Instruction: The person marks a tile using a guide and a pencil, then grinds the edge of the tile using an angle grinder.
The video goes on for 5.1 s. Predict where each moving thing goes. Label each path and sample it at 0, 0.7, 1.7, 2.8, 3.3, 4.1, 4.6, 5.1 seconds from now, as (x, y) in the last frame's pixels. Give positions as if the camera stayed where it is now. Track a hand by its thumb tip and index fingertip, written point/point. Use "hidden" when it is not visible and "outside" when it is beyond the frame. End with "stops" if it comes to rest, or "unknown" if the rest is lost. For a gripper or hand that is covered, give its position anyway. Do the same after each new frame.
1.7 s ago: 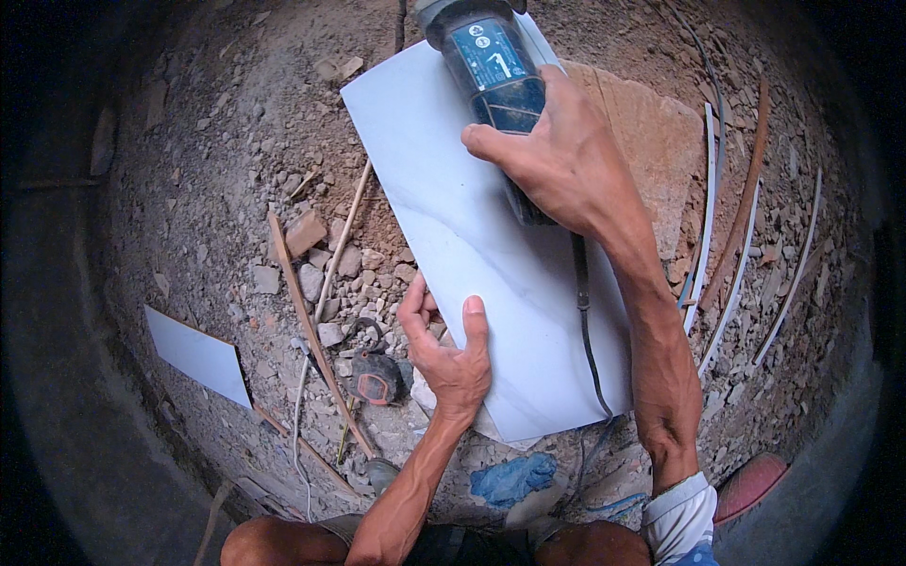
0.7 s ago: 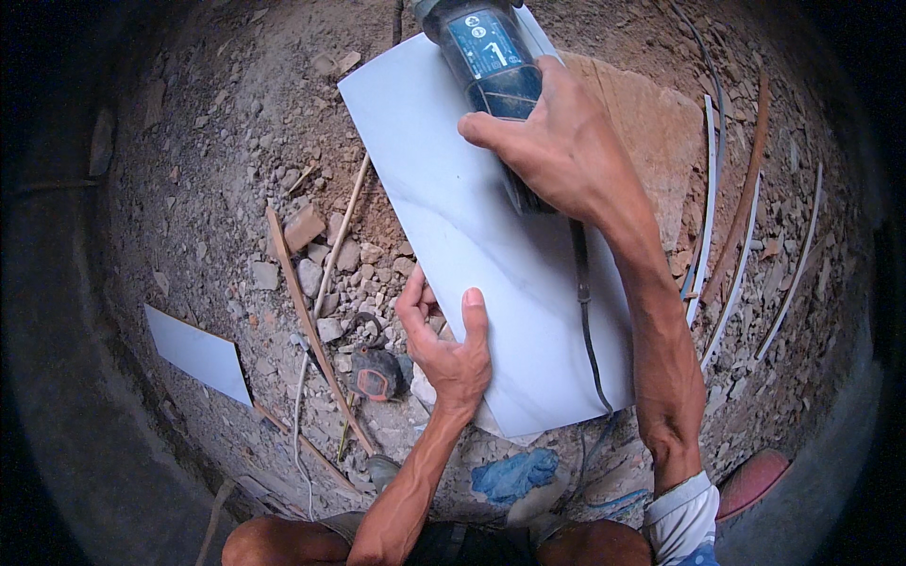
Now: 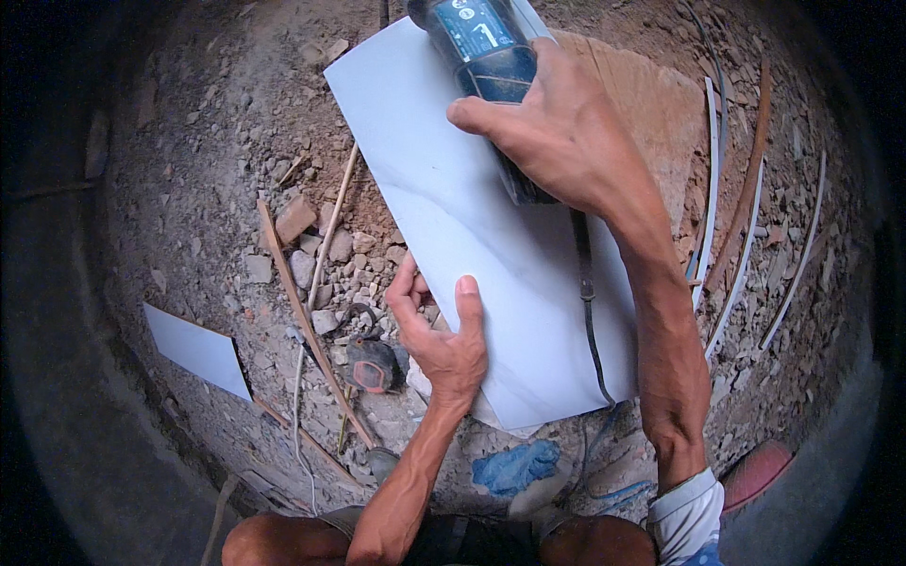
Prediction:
blue angle grinder: (491, 64) (497, 65) (511, 84) (522, 108) (529, 120) (545, 144) (546, 150) (552, 162)
right hand: (467, 116)/(509, 88) (472, 117)/(509, 94) (481, 139)/(520, 114) (489, 164)/(522, 122) (498, 179)/(537, 134) (506, 194)/(539, 142) (508, 202)/(547, 152) (510, 210)/(549, 159)

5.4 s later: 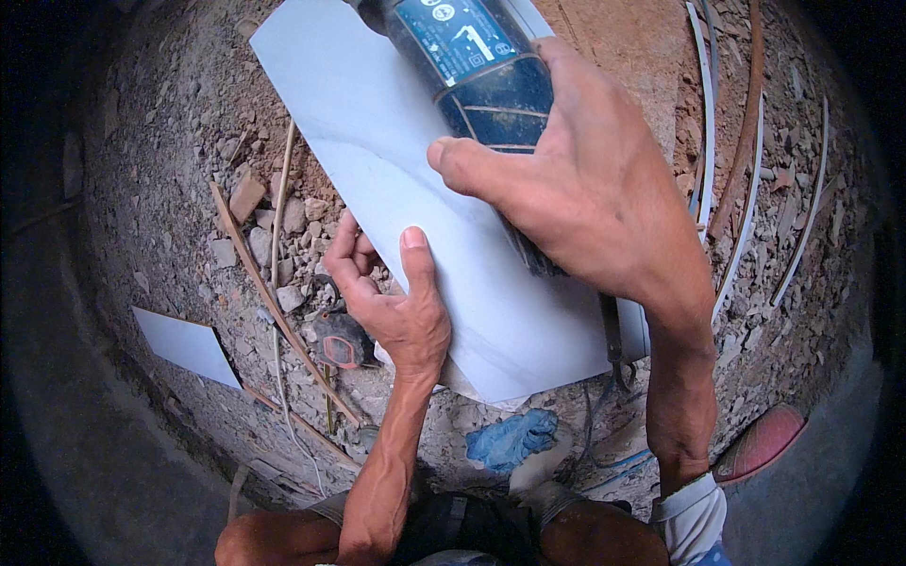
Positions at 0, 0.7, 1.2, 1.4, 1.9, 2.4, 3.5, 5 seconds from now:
blue angle grinder: (484, 76) (499, 95) (507, 110) (512, 119) (523, 139) (522, 142) (538, 175) (556, 214)
right hand: (422, 135)/(492, 80) (442, 157)/(510, 103) (435, 179)/(499, 111) (454, 199)/(502, 123) (466, 223)/(518, 145) (496, 220)/(547, 147) (516, 261)/(569, 181) (536, 301)/(575, 219)

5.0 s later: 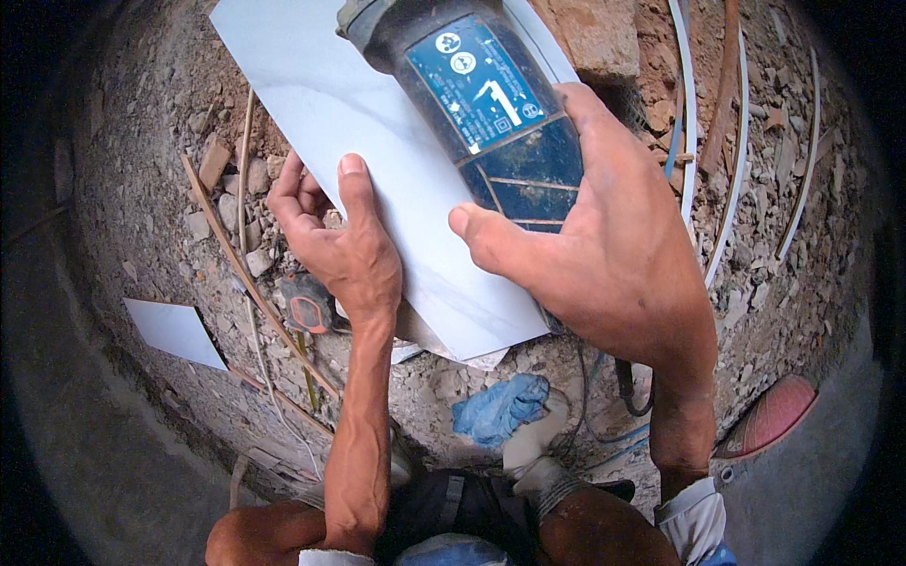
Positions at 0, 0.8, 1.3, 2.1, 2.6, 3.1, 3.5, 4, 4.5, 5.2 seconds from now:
blue angle grinder: (500, 120) (513, 147) (524, 165) (538, 195) (552, 219) (564, 243) (570, 259) (575, 274) (584, 291) (591, 307)
large white marble-look tile: (418, 129) (418, 133) (424, 134) (427, 139) (432, 142) (435, 143) (437, 145) stops
right hand: (483, 215)/(529, 131) (503, 243)/(536, 150) (516, 263)/(548, 168) (525, 291)/(563, 207) (532, 311)/(577, 229) (542, 334)/(585, 245) (549, 344)/(590, 254) (558, 356)/(597, 267) (564, 370)/(602, 287) (572, 385)/(611, 306)

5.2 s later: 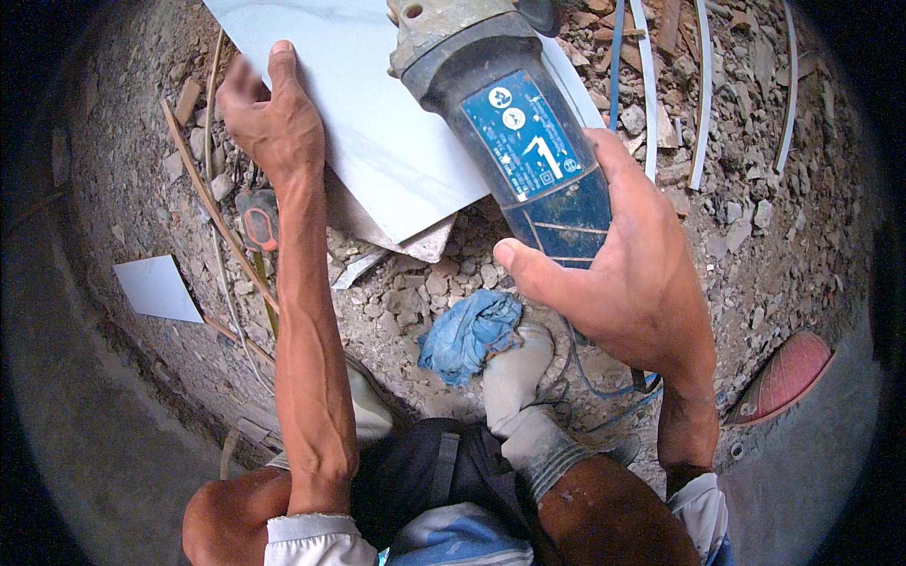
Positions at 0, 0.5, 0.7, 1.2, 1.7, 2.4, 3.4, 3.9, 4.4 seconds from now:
blue angle grinder: (532, 150) (541, 171) (544, 177) (545, 180) (555, 198) (560, 213) (570, 234) (575, 242) (579, 252)
right hand: (521, 249)/(563, 158) (532, 270)/(571, 176) (533, 271)/(574, 176) (539, 274)/(576, 183) (541, 293)/(573, 200) (546, 303)/(584, 214) (555, 321)/(595, 228) (560, 329)/(594, 241) (561, 337)/(597, 247)

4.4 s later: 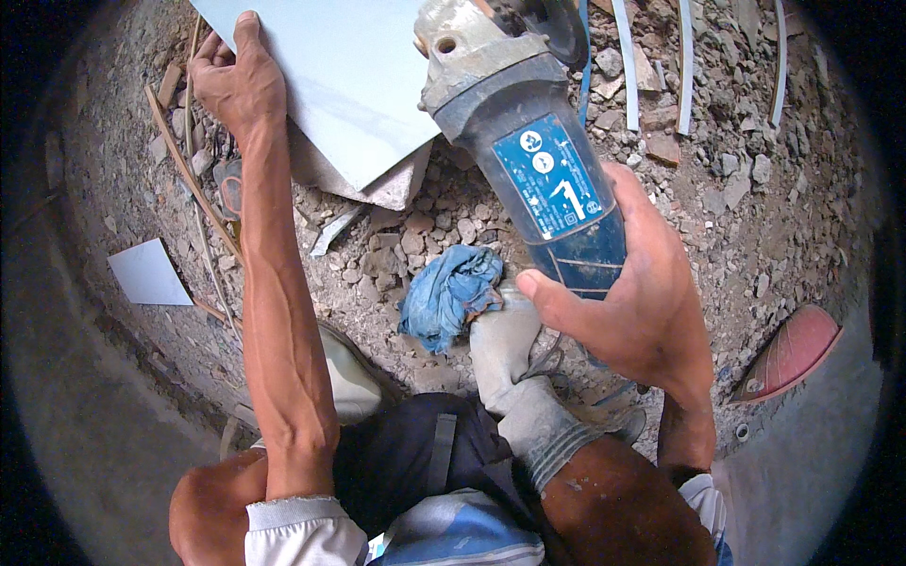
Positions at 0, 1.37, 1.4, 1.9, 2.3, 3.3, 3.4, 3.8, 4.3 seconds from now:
blue angle grinder: (552, 184) (555, 182) (541, 152) outside hidden hidden hidden hidden hidden
large white marble-look tile: (354, 27) outside outside outside outside stops
left hand: (251, 14)/(223, 34) (252, 20)/(229, 36) (254, 19)/(230, 35) (261, 29)/(238, 43) stops
right hand: (537, 280)/(574, 180) (549, 320)/(592, 207) (538, 304)/(584, 183) outside outside unknown

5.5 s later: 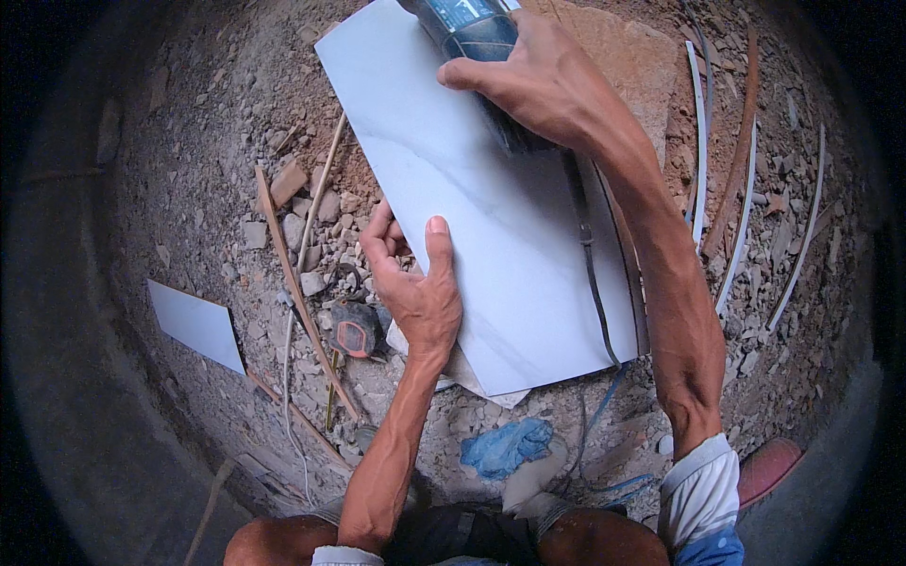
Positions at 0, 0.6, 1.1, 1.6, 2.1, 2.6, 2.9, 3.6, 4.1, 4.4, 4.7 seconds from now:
blue angle grinder: (473, 30) (457, 11) (480, 13) (473, 27) (471, 41) (466, 42) (487, 46) (491, 53) (497, 62) (498, 64) (503, 71)
right hand: (460, 59)/(497, 53) (439, 37)/(481, 44) (467, 37)/(506, 47) (460, 45)/(498, 55) (464, 58)/(499, 67) (461, 62)/(494, 71) (483, 65)/(514, 75) (479, 85)/(508, 93) (483, 96)/(512, 105) (487, 101)/(514, 109) (490, 111)/(517, 117)

